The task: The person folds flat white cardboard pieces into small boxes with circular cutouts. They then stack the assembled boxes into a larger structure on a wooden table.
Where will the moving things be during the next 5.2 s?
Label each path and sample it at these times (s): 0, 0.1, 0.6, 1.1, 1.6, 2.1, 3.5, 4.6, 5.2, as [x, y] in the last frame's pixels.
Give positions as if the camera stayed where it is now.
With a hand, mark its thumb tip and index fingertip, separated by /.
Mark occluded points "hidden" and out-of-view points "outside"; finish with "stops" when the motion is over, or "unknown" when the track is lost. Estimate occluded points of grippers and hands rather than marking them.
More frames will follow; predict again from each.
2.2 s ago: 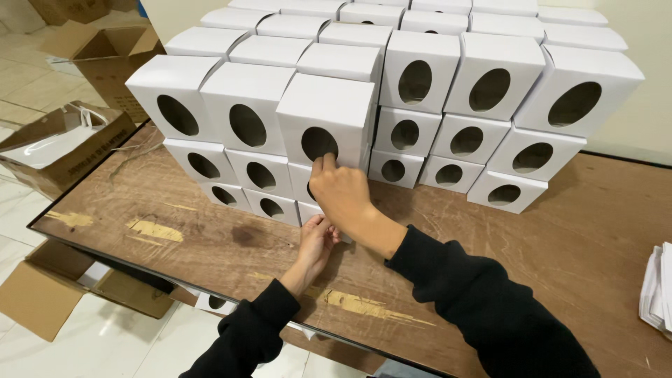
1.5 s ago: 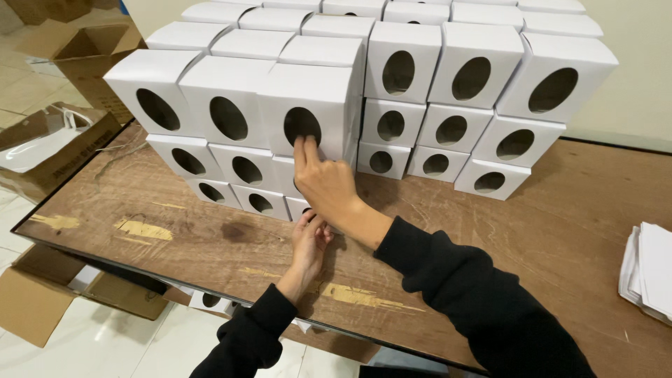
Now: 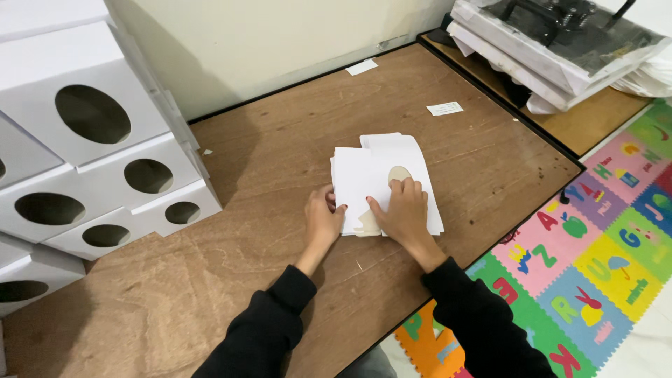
white folding cardboard box with oval cutout: [380, 187] [380, 185] [377, 187] [358, 168] hidden outside [108, 323] [170, 329] [16, 357]
left hand: [343, 207]/[332, 189] [343, 210]/[333, 191] [349, 209]/[340, 191] [341, 181]/[343, 167] [174, 263]/[141, 182] [125, 344]/[124, 245] [162, 276]/[185, 263] [161, 262]/[195, 289] [141, 316]/[182, 261]
right hand: [370, 200]/[392, 188] [370, 198]/[392, 188] [383, 184]/[406, 179] [369, 187]/[390, 173] [210, 244]/[193, 164] [181, 337]/[70, 275] [217, 244]/[203, 237] [261, 228]/[276, 267] [195, 348]/[230, 313]

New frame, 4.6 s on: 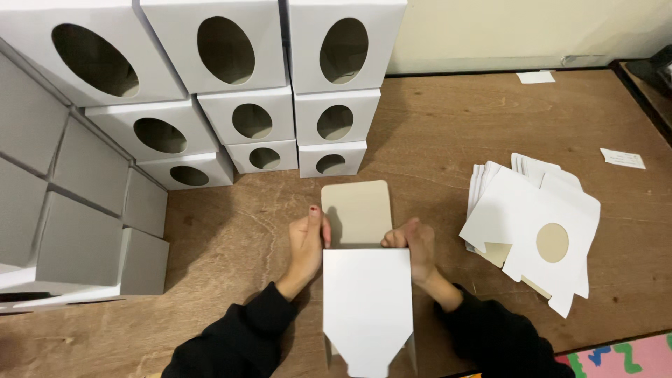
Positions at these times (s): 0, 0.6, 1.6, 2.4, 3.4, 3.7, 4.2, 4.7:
white folding cardboard box with oval cutout: [366, 289] [388, 292] [398, 251] [394, 278] [404, 254] [413, 186] [404, 224] [408, 231]
left hand: [314, 205]/[329, 241] [362, 270]/[399, 231] [382, 215]/[387, 205] [382, 212]/[396, 197] [364, 245]/[353, 136] [434, 255]/[375, 162] [421, 272]/[416, 197] [426, 289]/[417, 189]
right hand: [417, 214]/[411, 256] [470, 348]/[457, 311] [410, 205]/[399, 202] [420, 209]/[420, 179] [494, 149]/[478, 153] [560, 148]/[532, 144] [455, 257]/[451, 198] [433, 246]/[428, 203]

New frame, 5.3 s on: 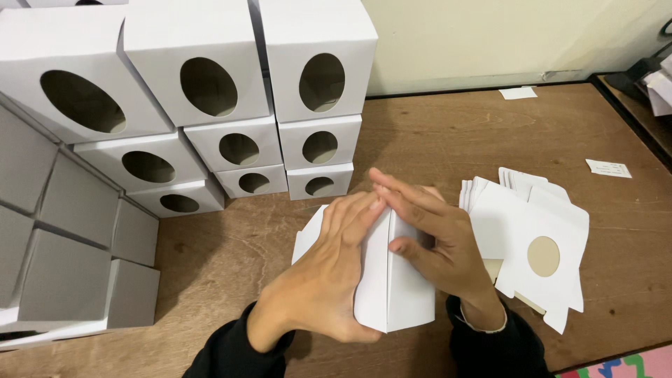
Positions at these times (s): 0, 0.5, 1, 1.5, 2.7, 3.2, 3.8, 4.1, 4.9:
white folding cardboard box with oval cutout: [380, 262] [363, 215] [364, 253] [348, 262] [347, 264] [345, 269] [345, 271] [348, 281] [348, 274]
left hand: [391, 328]/[380, 202] [342, 260]/[397, 222] [341, 305]/[306, 214] [297, 306]/[293, 217] [310, 245]/[303, 251] [313, 275]/[300, 300] [314, 291]/[291, 313] [311, 310]/[297, 298] [325, 247]/[331, 246]
right hand: [393, 245]/[377, 192] [417, 228]/[404, 159] [365, 292]/[402, 210] [418, 295]/[398, 207] [376, 236]/[388, 254] [382, 269]/[399, 285] [377, 279]/[412, 292] [423, 281]/[426, 283] [361, 249]/[350, 244]

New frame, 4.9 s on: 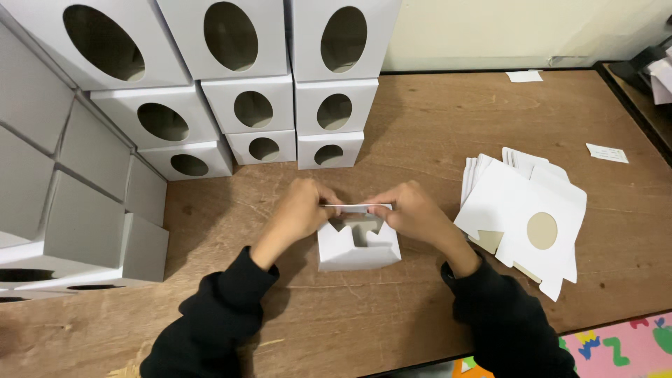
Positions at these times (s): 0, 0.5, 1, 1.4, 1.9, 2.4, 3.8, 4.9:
white folding cardboard box with oval cutout: [358, 237] [360, 256] [372, 208] [388, 209] [374, 215] [219, 207] [181, 184] [181, 184]
white folding cardboard box with oval cutout: [523, 222] [523, 222] [523, 222] [523, 222] [523, 222] [523, 222] [533, 221] [552, 177]
left hand: [336, 211]/[342, 211] [349, 234]/[355, 225] [362, 223]/[344, 200] [366, 223]/[354, 200] [357, 250]/[353, 188] [253, 260]/[254, 241] [419, 249]/[409, 237] [484, 239]/[509, 193]
right hand: [372, 214]/[360, 210] [383, 221]/[362, 215] [400, 230]/[389, 170] [400, 224]/[415, 168] [390, 237]/[398, 169] [254, 246]/[266, 163] [458, 204]/[474, 174] [526, 239]/[592, 201]

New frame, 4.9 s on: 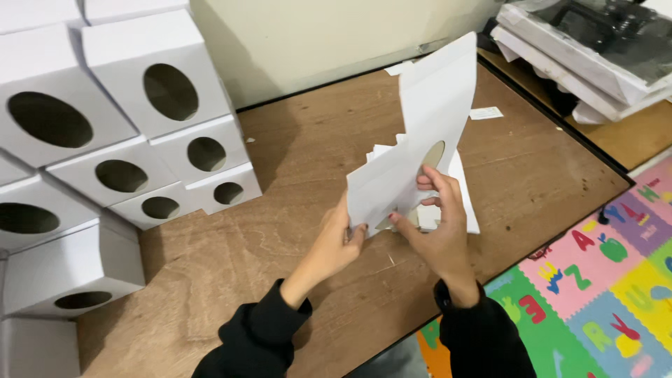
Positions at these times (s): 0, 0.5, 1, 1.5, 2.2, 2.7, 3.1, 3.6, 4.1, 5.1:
white folding cardboard box with oval cutout: [412, 152] [258, 151] [287, 203] [288, 231] [260, 232] [256, 189] [252, 179] [265, 198] [235, 194] [261, 254]
left hand: [362, 225]/[366, 179] [199, 260]/[214, 214] [171, 295]/[177, 193] [211, 216]/[209, 175] [233, 262]/[192, 154] [208, 211]/[211, 206] [194, 193]/[202, 193] [194, 219]/[225, 209] [187, 213]/[138, 152] [156, 234]/[190, 256]
right hand: [389, 214]/[426, 165] [220, 248]/[253, 173] [242, 267]/[251, 217] [263, 249]/[236, 211] [255, 268]/[234, 232] [276, 191]/[255, 159] [307, 126]/[271, 133] [311, 134]/[308, 170] [229, 203]/[239, 127] [290, 168]/[296, 218]

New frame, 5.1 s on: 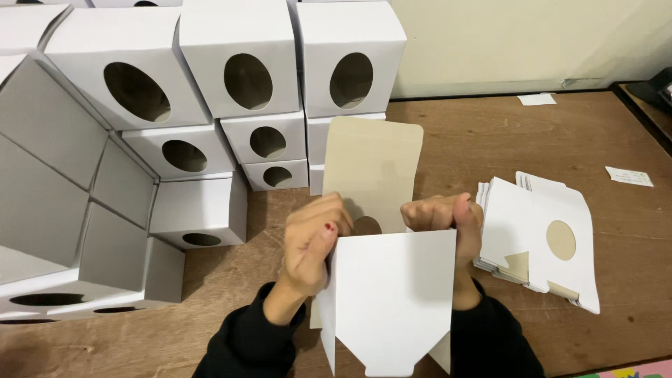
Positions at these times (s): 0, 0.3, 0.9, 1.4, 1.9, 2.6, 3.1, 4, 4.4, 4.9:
white folding cardboard box with oval cutout: [383, 262] [385, 271] [379, 292] [378, 273] [392, 285] [377, 293] [396, 306] [385, 281] [397, 201] [403, 235]
left hand: [333, 225]/[345, 251] [323, 228]/[344, 261] [350, 279]/[379, 235] [382, 282]/[384, 240] [371, 242]/[391, 232] [363, 233]/[364, 233] [353, 215]/[382, 217] [345, 209]/[352, 156] [414, 281]/[334, 158] [404, 290]/[384, 178]
right hand: [467, 195]/[447, 246] [488, 231]/[455, 274] [500, 335]/[455, 310] [392, 262]/[374, 247] [405, 230]/[385, 240] [452, 215]/[368, 201] [415, 225]/[402, 242] [418, 195]/[398, 194] [512, 163]/[509, 140] [470, 225]/[449, 172]

